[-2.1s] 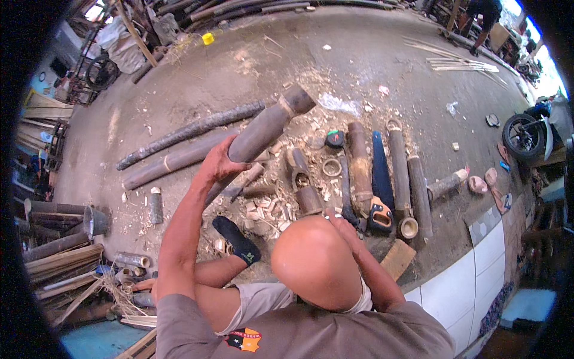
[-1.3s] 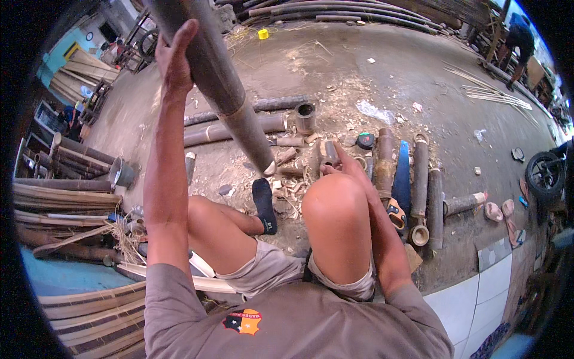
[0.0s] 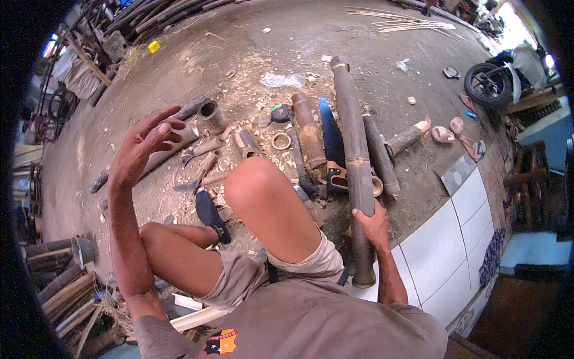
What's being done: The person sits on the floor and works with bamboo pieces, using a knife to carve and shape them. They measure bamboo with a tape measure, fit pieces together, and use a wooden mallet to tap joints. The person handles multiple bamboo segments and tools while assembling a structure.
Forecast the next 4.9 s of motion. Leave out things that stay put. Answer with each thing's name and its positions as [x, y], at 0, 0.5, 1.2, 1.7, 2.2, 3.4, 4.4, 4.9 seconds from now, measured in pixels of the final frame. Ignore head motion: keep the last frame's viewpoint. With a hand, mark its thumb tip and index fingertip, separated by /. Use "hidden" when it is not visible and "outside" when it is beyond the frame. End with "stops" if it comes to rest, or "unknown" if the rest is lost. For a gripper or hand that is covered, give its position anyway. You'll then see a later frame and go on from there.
long thick bamboo pole with holes at the ends: [358, 163] [298, 146] [202, 177] [197, 207] [200, 207] [203, 179] [215, 177] [184, 155]
shorter grey bamboo tube with one closed end: [351, 131] [351, 131] [351, 131] [350, 126] [310, 151] [293, 167] [290, 153] [275, 136]
left hand: [167, 123]/[179, 109] [187, 157]/[179, 121] [185, 200]/[181, 163] [198, 224]/[187, 195] [194, 228]/[187, 201] [213, 188]/[206, 164] [224, 184]/[217, 159] [192, 168]/[184, 138]
right hand: [356, 211]/[371, 197] [318, 190]/[331, 165] [308, 153]/[318, 134] [351, 158]/[366, 154] [327, 188]/[331, 183] [304, 208]/[316, 195] [314, 191]/[325, 171] [302, 179]/[312, 155]

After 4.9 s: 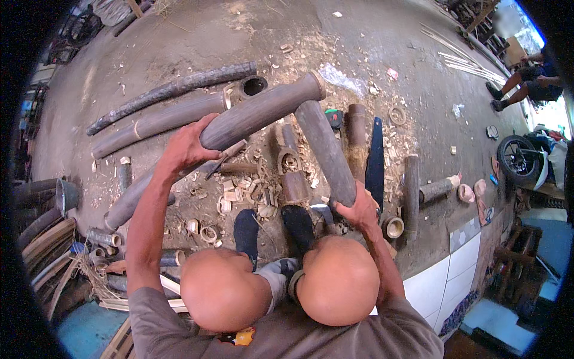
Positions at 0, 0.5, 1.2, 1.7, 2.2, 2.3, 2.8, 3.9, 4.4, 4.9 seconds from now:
long thick bamboo pole with holes at the ends: [211, 139] [203, 143] [212, 159] [219, 165] [214, 158] [215, 164] [221, 165] [224, 176] [208, 168] [166, 174]
shorter grey bamboo tube with one closed end: [326, 151] [324, 143] [338, 184] [338, 184] [331, 192] [332, 195] [335, 184] [340, 185] [348, 184] [379, 226]
left hand: [218, 159]/[216, 115] [203, 165]/[207, 112] [216, 174]/[238, 131] [227, 179]/[251, 144] [150, 170]/[167, 157] [152, 166]/[167, 152] [147, 177]/[161, 163] [158, 194]/[169, 183] [141, 198]/[150, 178] [92, 256]/[83, 211]
right hand: [337, 205]/[353, 181] [322, 180]/[339, 159] [341, 72]/[348, 80] [372, 122]/[364, 120] [384, 140]/[371, 137] [388, 146]/[375, 139] [376, 126]/[360, 124] [373, 135]/[358, 133] [390, 121]/[374, 124] [437, 112]/[417, 109]

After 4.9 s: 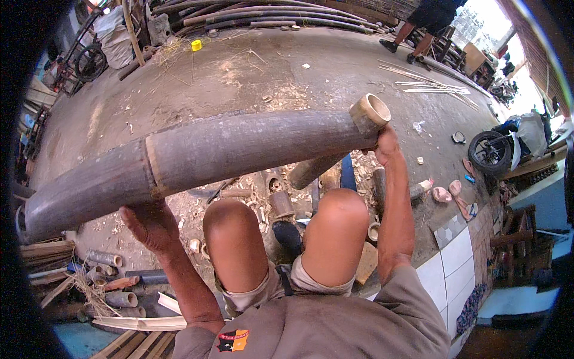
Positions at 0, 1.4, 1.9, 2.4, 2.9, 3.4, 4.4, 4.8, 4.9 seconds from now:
long thick bamboo pole with holes at the ends: [197, 154] [229, 195] [164, 119] [154, 101] [169, 125] [171, 127] [162, 121] stops
shorter grey bamboo tube with one closed end: [323, 162] [322, 177] [317, 136] [311, 100] [306, 119] [301, 119] [269, 107] [277, 119] [280, 117]
left hand: [119, 213]/[118, 182] [184, 214]/[196, 208] [147, 143]/[156, 118] [124, 117]/[134, 97] [136, 139]/[148, 126] [135, 141]/[147, 128] [121, 137]/[137, 129] [124, 133]/[137, 117] [126, 130]/[136, 118]
right hand: [373, 117]/[360, 120] [333, 145]/[328, 147] [355, 69]/[341, 92] [349, 76]/[341, 66] [297, 105]/[331, 79] [292, 107]/[324, 79] [269, 149]/[302, 109] [272, 165]/[291, 136] [277, 162]/[296, 135]

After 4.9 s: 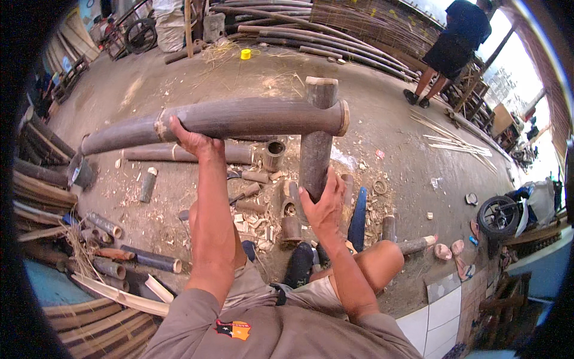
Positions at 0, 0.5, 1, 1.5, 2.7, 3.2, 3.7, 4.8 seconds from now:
long thick bamboo pole with holes at the ends: [206, 119] [218, 128] [198, 118] [206, 124] [167, 110] [163, 111] [126, 135] [141, 148]
shorter grey bamboo tube with one closed end: [316, 151] [327, 162] [296, 161] [289, 177] [294, 160] [255, 161] [203, 174] [195, 183]
hand saw with blue blade and orange handle: [358, 223] [358, 223] [358, 223] [358, 223] [358, 223] [361, 229] [352, 230] [205, 215]
left hand: [169, 118]/[180, 109] [198, 118]/[194, 124] [184, 103]/[180, 128] [185, 107]/[186, 120] [175, 95]/[149, 105] [175, 100]/[145, 109] [144, 128]/[115, 143] [160, 144]/[134, 147]
right hand: [302, 190]/[325, 170] [281, 223]/[282, 221] [284, 220]/[299, 215] [276, 220]/[291, 207] [333, 199]/[328, 202] [343, 251]/[356, 257] [336, 257]/[342, 259] [232, 247]/[237, 245]

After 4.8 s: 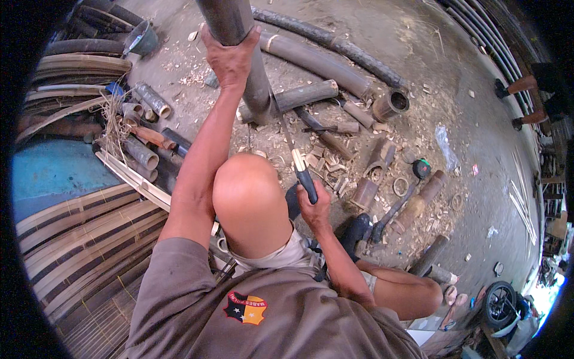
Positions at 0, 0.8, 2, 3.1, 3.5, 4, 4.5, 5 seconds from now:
long thick bamboo pole with holes at the ends: [231, 27] [231, 31] [235, 25] [169, 63] [238, 88] [290, 132] [290, 146] [297, 149]
shorter grey bamboo tube with one closed end: [294, 98] [290, 94] [307, 93] [317, 125] [412, 125] [405, 161] [374, 160] [365, 165]
hand saw with blue blade and orange handle: [291, 148] [287, 148] [286, 83] [436, 273] [425, 258] [426, 266] stops
left hand: [264, 30]/[222, 23] [260, 25]/[222, 22] [267, 29]/[220, 22] [184, 65]/[166, 60] [182, 84]/[206, 59] [248, 116]/[267, 106] [239, 127]/[257, 120] [266, 119]/[280, 121]
right hand: [300, 189]/[306, 189] [289, 181]/[295, 179] [298, 119]/[298, 126] [413, 306]/[408, 301] [395, 294]/[391, 297] [422, 225]/[426, 216] [385, 186]/[387, 179] [389, 187]/[380, 187]

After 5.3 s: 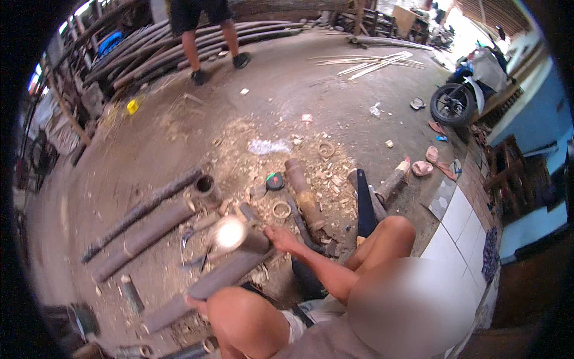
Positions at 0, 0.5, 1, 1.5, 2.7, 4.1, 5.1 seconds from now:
shorter grey bamboo tube with one closed end: [242, 238] [243, 223] [259, 230] [265, 236] [238, 221] [303, 134] [399, 230]
left hand: [181, 294]/[191, 285] [183, 292]/[194, 284] [189, 295]/[200, 294] [197, 293]/[185, 307] [234, 247]/[222, 224] [172, 200]/[177, 175] [315, 293]/[302, 269]
right hand: [262, 231]/[265, 229] [263, 231]/[264, 224] [271, 232]/[271, 234] [272, 223]/[270, 213] [220, 229]/[227, 195] [331, 191]/[356, 157] [407, 212]/[412, 207]

